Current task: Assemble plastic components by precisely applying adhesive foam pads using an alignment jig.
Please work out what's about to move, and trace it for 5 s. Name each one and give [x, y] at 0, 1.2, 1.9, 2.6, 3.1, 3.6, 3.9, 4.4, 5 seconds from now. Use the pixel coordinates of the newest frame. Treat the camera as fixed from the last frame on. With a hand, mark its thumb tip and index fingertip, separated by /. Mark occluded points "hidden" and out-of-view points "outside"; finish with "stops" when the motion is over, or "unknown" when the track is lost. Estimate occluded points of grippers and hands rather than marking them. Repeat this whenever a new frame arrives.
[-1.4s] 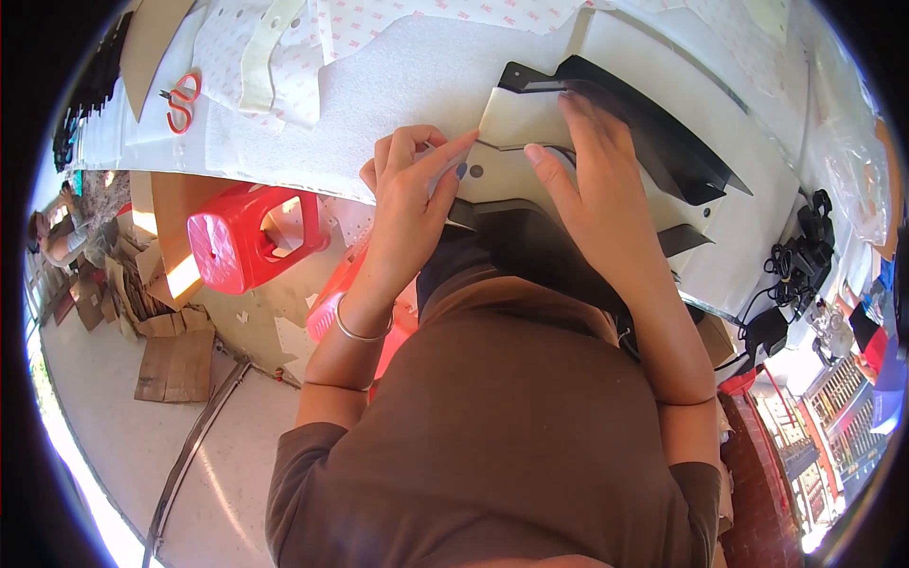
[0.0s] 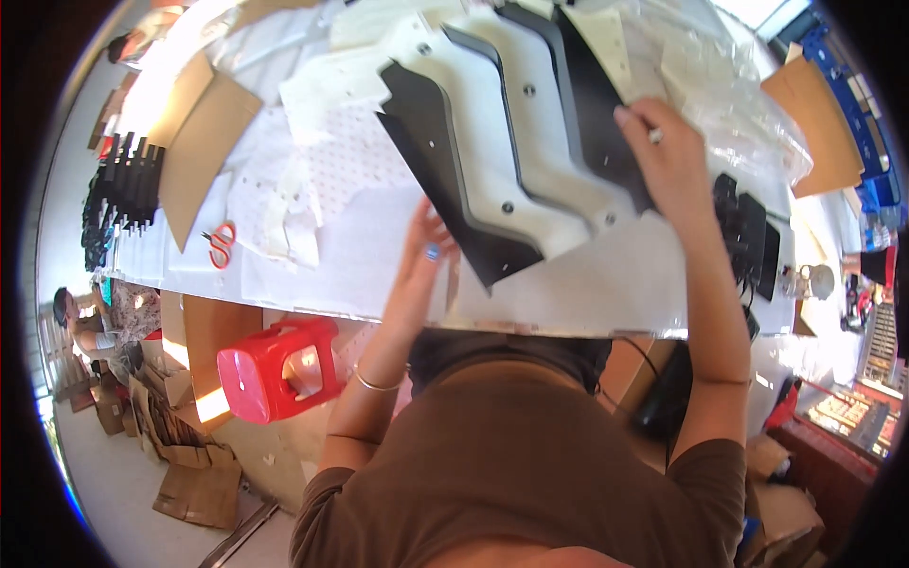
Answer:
black plastic panel with white foam strips: [511, 145] outside hidden hidden hidden hidden hidden hidden outside
black ribbed plastic panel: hidden hidden [693, 379] [668, 378] [711, 409] [844, 249] [553, 215] [533, 254] [533, 254]
white zigzag foam pad with two holes: [341, 82] [341, 82] [341, 82] [341, 82] [341, 82] [341, 82] [341, 82] [341, 82] [367, 76]
left hand: [431, 237]/[421, 198] [280, 274]/[278, 253] [630, 339]/[663, 329] [566, 308]/[589, 289] [612, 322]/[624, 308] [611, 278]/[629, 243] [396, 183]/[453, 178] [372, 193]/[372, 173] [303, 134]/[307, 125]
right hand: [618, 116]/[628, 119] outside [686, 417]/[678, 425] [648, 373]/[646, 366] [705, 424]/[702, 421] [813, 347]/[820, 338] [665, 250]/[650, 232] [669, 256]/[648, 236] [306, 122]/[314, 111]

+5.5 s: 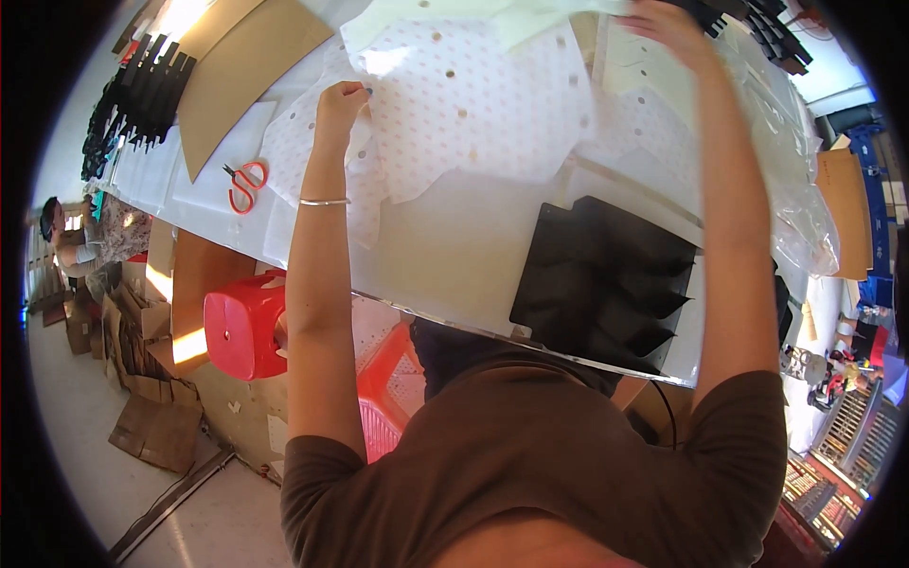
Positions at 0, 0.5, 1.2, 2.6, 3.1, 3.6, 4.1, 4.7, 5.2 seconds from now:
black ribbed plastic panel: [602, 281] [602, 281] [594, 297] [588, 307] [588, 310] [581, 312] [590, 311] [591, 311] [601, 300]
white zigzag foam pad with two holes: [483, 14] [749, 187] [581, 226] [575, 290] stops
left hand: [361, 98]/[360, 94] [628, 218]/[613, 186] [613, 287]/[606, 270] [604, 324]/[592, 316] [605, 325]/[594, 315] [599, 328]/[588, 320] [601, 329]/[587, 322] [600, 330]/[589, 320] [621, 323]/[598, 319]
right hand: [631, 6]/[619, 12] [842, 150]/[814, 131] [649, 319]/[646, 303] [660, 318]/[667, 316] [659, 319]/[667, 316] [664, 315]/[672, 312] [670, 297]/[674, 298] [669, 293]/[675, 296] [671, 305]/[663, 299]

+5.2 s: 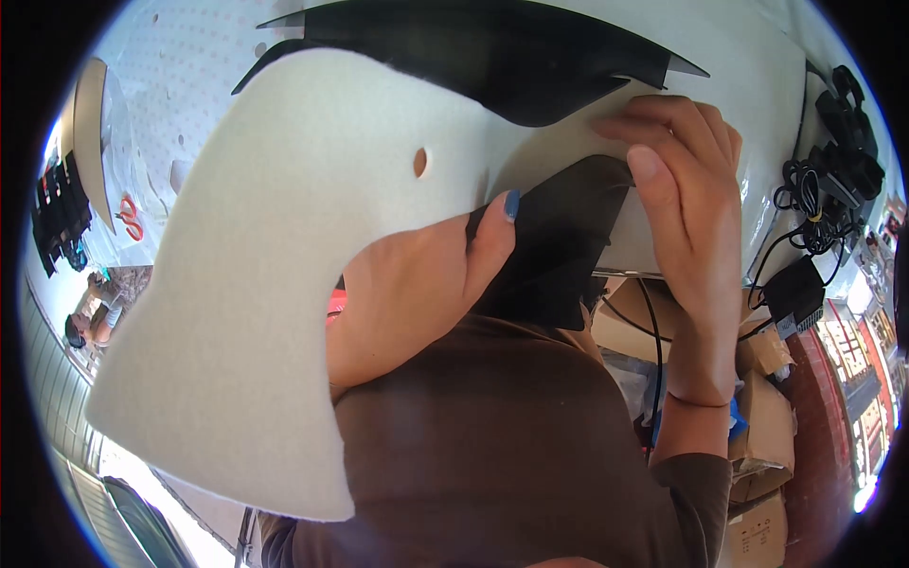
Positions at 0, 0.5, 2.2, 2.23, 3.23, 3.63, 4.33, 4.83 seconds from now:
black ribbed plastic panel: [504, 142] [539, 148] [472, 155] [473, 153] [475, 163] [477, 158] [452, 156] [452, 156]
white zigzag foam pad with two holes: [405, 159] [407, 129] [400, 118] [400, 118] [400, 133] [409, 127] [425, 124] [388, 121]
left hand: [515, 197]/[469, 194] [497, 204]/[419, 222] [329, 118]/[320, 100] [330, 119]/[321, 101] [279, 158]/[281, 166] [289, 149]/[284, 150] [302, 140]/[295, 142] [305, 140]/[299, 148]
right hand: [641, 151]/[626, 132] [620, 154]/[597, 124] [609, 151]/[608, 129] [610, 150]/[609, 129] [550, 244]/[545, 211] [543, 237]/[547, 210] [497, 219]/[476, 175] [476, 167]/[428, 131]

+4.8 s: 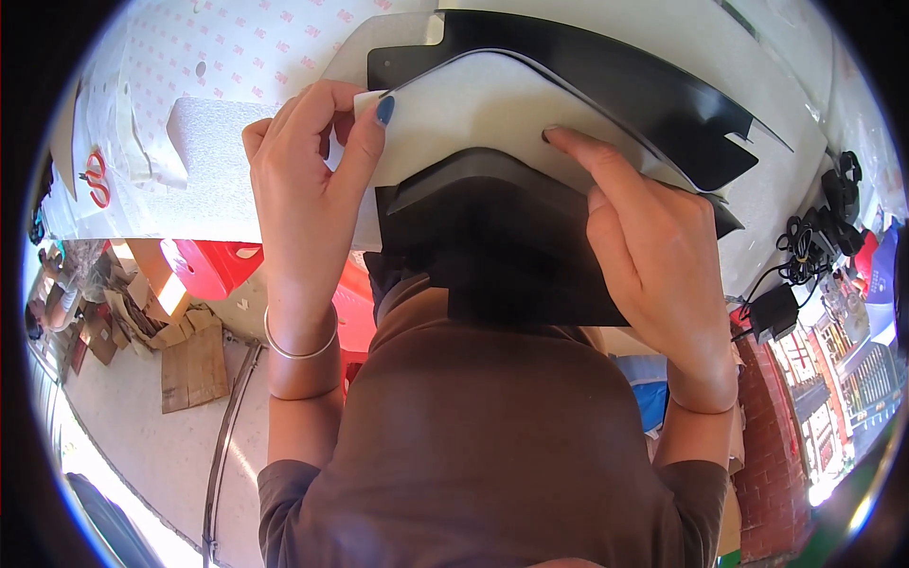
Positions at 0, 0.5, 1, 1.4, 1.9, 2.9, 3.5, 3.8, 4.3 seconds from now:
black ribbed plastic panel: [544, 163] [544, 163] [544, 163] [544, 163] [541, 168] [557, 185] [617, 65] [554, 137] [554, 137]
white zigzag foam pad with two holes: [533, 122] [534, 124] [535, 122] [529, 133] [532, 127] [555, 137] [679, 114] [582, 185] [582, 185]
left hand: [380, 110]/[363, 118] [385, 113]/[360, 126] [389, 111]/[356, 114] [371, 128]/[346, 126] [378, 187]/[384, 166] [290, 220]/[293, 179] [268, 260]/[298, 112] [359, 139]/[377, 58] [343, 153]/[337, 66]
right hand: [608, 196]/[564, 144] [613, 189]/[571, 147] [566, 249]/[585, 159] [430, 209]/[461, 96] [617, 221]/[646, 209] [669, 62]/[708, 42] [720, 254]/[696, 210] [638, 349]/[617, 350] [717, 225]/[719, 196]

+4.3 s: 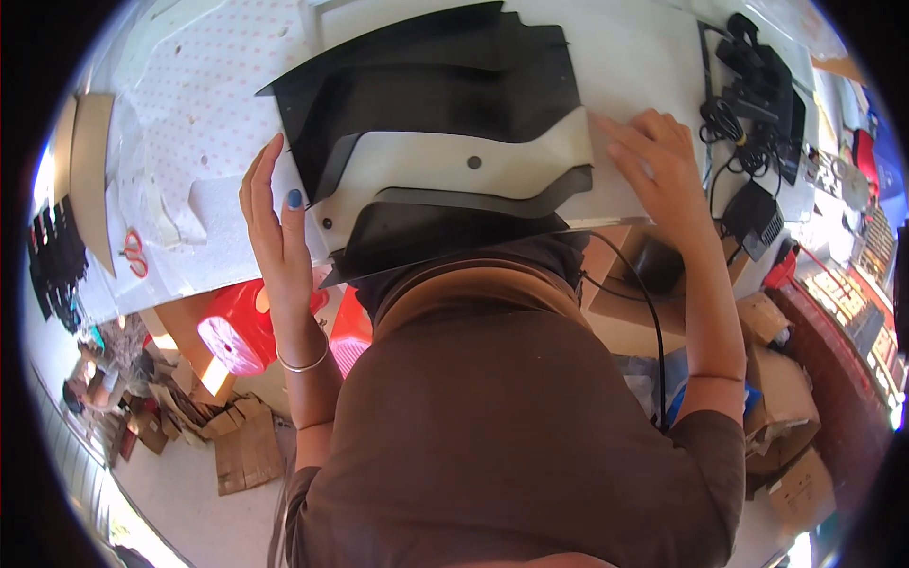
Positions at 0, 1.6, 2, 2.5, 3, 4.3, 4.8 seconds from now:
black ribbed plastic panel: [433, 139] [433, 139] [433, 139] [433, 139] [433, 139] [433, 173] [449, 166]
white zigzag foam pad with two holes: [460, 162] [460, 162] [460, 162] [460, 162] [460, 162] [508, 222] [517, 222]
white bent foam pad with two holes: hidden outside hidden hidden hidden [384, 174] [398, 169]
left hand: [287, 188]/[278, 143] outside outside outside [568, 100]/[543, 27] [486, 191]/[475, 179] [460, 193]/[451, 170]
right hand: [614, 149]/[601, 124] outside outside unknown

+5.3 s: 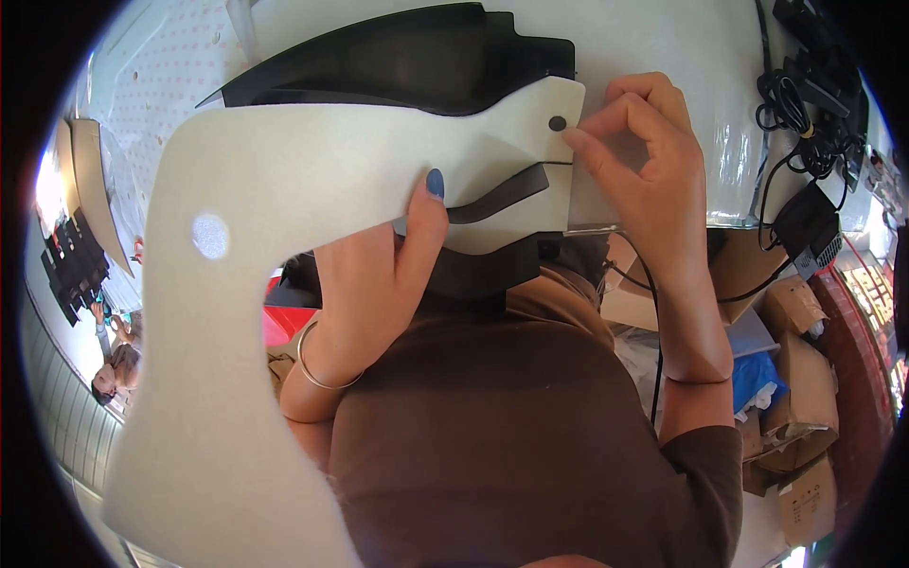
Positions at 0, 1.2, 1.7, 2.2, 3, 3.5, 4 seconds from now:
black ribbed plastic panel: [426, 153] [433, 155] [435, 155] [433, 155] [429, 149] [404, 157] [386, 156]
white zigzag foam pad with two holes: [508, 227] [509, 227] [509, 226] [508, 226] [501, 225] [404, 205] [392, 201]
white bent foam pad with two holes: [284, 192] [295, 189] [298, 183] [298, 177] [328, 140] [304, 147] [318, 128]
left hand: [432, 187]/[424, 175] [437, 186]/[427, 181] [440, 183]/[429, 178] [440, 179]/[426, 182] [446, 164]/[404, 179] [184, 255]/[158, 224] [211, 172]/[206, 166]
right hand: [576, 142]/[594, 137] [572, 142]/[595, 141] [572, 143]/[594, 141] [567, 128]/[596, 116] [538, 163]/[546, 135] [496, 205]/[481, 156] [449, 209]/[440, 159]

